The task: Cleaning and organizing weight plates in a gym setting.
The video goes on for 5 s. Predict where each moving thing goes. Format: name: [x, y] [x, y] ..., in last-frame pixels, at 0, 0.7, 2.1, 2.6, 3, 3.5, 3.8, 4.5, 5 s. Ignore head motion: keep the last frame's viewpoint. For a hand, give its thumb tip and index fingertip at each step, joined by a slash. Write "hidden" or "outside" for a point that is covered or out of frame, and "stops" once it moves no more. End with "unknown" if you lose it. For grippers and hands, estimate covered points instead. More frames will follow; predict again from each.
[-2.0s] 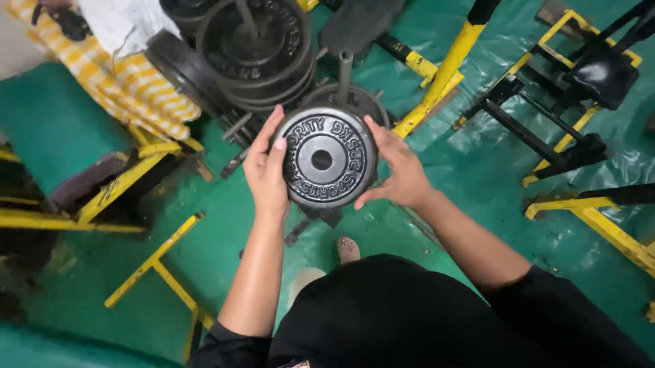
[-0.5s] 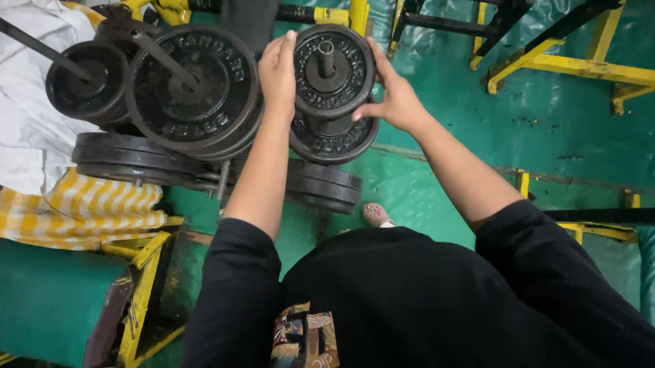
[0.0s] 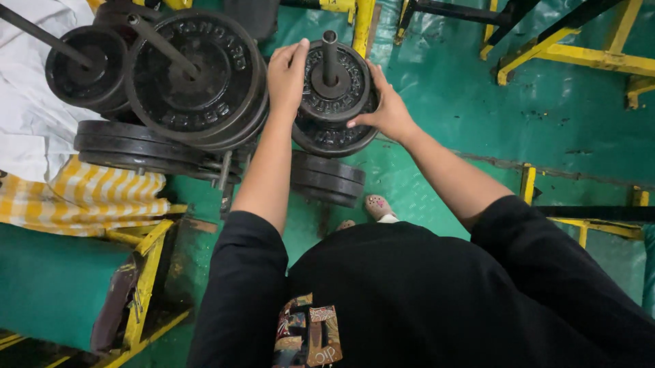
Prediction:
left hand: [302, 44]/[303, 48] [291, 72]/[300, 71] [350, 130]/[321, 96] [453, 204]/[457, 165] [598, 337]/[619, 303] [654, 361]/outside [633, 321]/[649, 300] [616, 315]/[626, 305] [631, 336]/[640, 326]
right hand: [349, 128]/[368, 61] [350, 132]/[361, 71] [372, 148]/[386, 110] [474, 258]/[487, 257] [552, 366]/[561, 359] outside outside [630, 353]/[643, 356] outside

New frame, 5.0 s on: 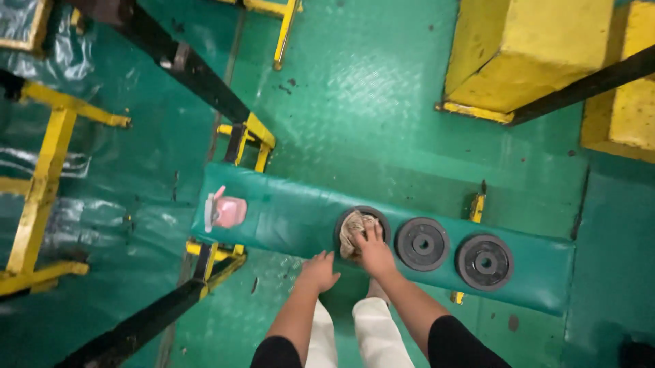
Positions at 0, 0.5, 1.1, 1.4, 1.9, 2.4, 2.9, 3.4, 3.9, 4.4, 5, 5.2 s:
black Sports Authority weight plate: [362, 232] [362, 232] [362, 232] [355, 220] [348, 233] [342, 217] [332, 220] [329, 226] [326, 225] [322, 219] [311, 216] [316, 217]
beige cleaning rag: [354, 231] [358, 240] [363, 235] [363, 260] [364, 231] [362, 226] [325, 229] [330, 207] [316, 228] [338, 217] [321, 226] [330, 228]
left hand: [338, 276]/[330, 250] [331, 263]/[337, 233] [341, 259]/[342, 227] [345, 263]/[335, 216] [329, 267]/[327, 230] [323, 250]/[320, 215] [310, 258]/[307, 222] [306, 263]/[301, 226] [300, 267]/[292, 230] [296, 260]/[288, 223] [285, 259]/[275, 225] [289, 261]/[278, 226]
right hand: [356, 262]/[350, 234] [366, 261]/[356, 238] [371, 255]/[367, 231] [375, 280]/[367, 259] [358, 265]/[357, 238] [366, 253]/[354, 230] [331, 257]/[319, 238] [333, 234]/[322, 229] [329, 257]/[311, 251] [333, 237]/[333, 213] [309, 236]/[327, 216] [321, 232]/[335, 217]

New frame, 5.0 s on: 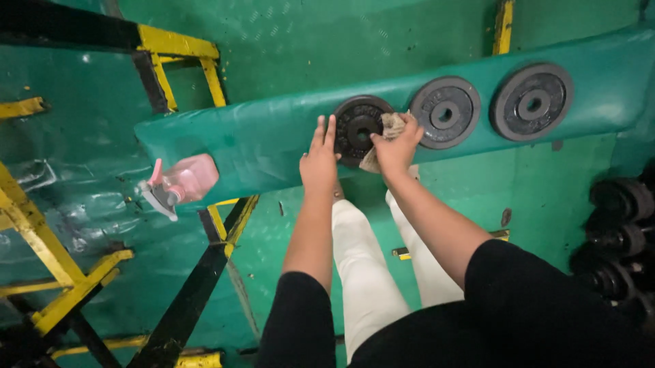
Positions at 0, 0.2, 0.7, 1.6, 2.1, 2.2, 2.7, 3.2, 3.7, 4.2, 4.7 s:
black Sports Authority weight plate: [363, 131] [368, 134] [340, 148] [364, 130] [368, 132] [364, 138] [372, 132] [387, 184] [357, 280] [288, 363] outside
beige cleaning rag: [386, 136] [397, 141] [370, 172] [391, 117] [365, 147] [404, 138] [446, 158] [446, 158] [446, 158] [446, 158] hidden
left hand: [339, 161]/[332, 120] [342, 164]/[334, 122] [325, 164]/[316, 130] [351, 163]/[330, 117] [342, 163]/[333, 121] [347, 163]/[332, 124] [379, 153]/[324, 140] [389, 189]/[342, 161] [350, 291]/[326, 270] outside/[264, 363] outside
right hand: [374, 138]/[404, 117] [390, 136]/[415, 120] [357, 166]/[367, 150] [372, 133]/[389, 103] [386, 167]/[373, 153] [411, 159]/[402, 139] [375, 140]/[396, 88] [389, 170]/[416, 159] [341, 273]/[357, 253] outside/[256, 338] outside

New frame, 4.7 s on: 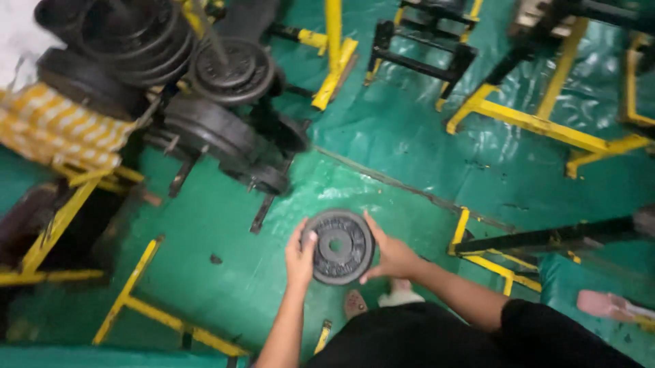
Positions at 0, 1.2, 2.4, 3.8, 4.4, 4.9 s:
black Sports Authority weight plate: [336, 246] outside [207, 61] [213, 64] [203, 78] hidden
left hand: [316, 234]/[308, 218] outside [191, 32]/[211, 30] [229, 94]/[222, 61] [322, 217]/[330, 200] [386, 281]/[404, 270]
right hand: [363, 282]/[370, 211] [219, 58]/outside [220, 104]/[249, 52] [219, 106]/[240, 57] [352, 266]/[375, 263] [377, 331]/[396, 339]

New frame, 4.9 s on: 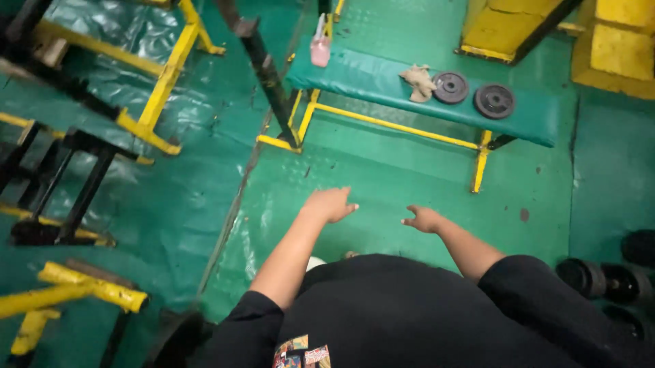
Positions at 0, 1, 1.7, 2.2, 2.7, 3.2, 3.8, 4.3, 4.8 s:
dark 5 lb weight plate: [449, 88] [449, 88] [449, 88] [382, 105] [381, 106] [377, 107] [374, 107] [357, 112] [353, 94]
beige cleaning rag: [419, 83] [419, 83] [351, 100] [391, 100] [371, 104] [380, 126] [386, 136] [370, 147] [361, 127]
left hand: [354, 208]/[345, 191] [318, 147]/[317, 139] [331, 153]/[326, 149] [361, 130]/[359, 94] [366, 135]/[361, 98] [364, 134]/[358, 97] [361, 126]/[360, 96] [340, 132]/[342, 107] [340, 102]/[336, 88]
right hand: [401, 222]/[408, 207] [363, 158]/[374, 147] [353, 127]/[344, 98] [385, 108]/[389, 87] [369, 120]/[366, 105] [379, 137]/[375, 121] [387, 114]/[398, 110] [364, 120]/[372, 119] [352, 113]/[352, 107]

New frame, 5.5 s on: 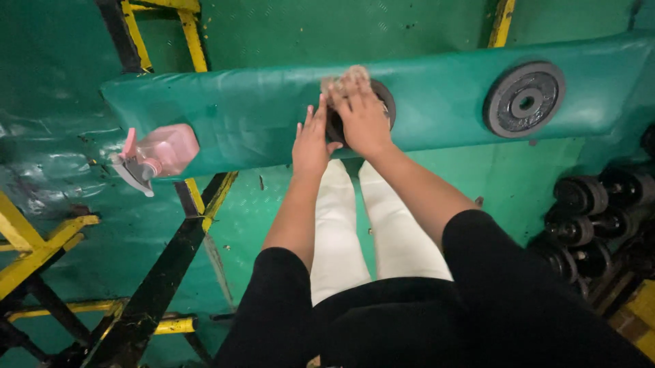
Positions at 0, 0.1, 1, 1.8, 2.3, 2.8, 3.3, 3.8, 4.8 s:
dark 5 lb weight plate: [360, 114] [358, 114] [348, 124] [347, 170] [287, 331] outside outside outside outside
beige cleaning rag: [348, 84] [341, 94] [446, 135] [446, 135] [446, 135] hidden hidden hidden hidden
left hand: [339, 149]/[320, 97] [338, 149]/[316, 98] [358, 158]/[306, 119] [351, 181]/[327, 150] [297, 329]/[279, 319] outside outside outside outside
right hand: [345, 113]/[334, 86] [341, 124]/[327, 99] [346, 130]/[372, 84] [348, 200]/[367, 189] outside/[281, 367] outside outside outside outside

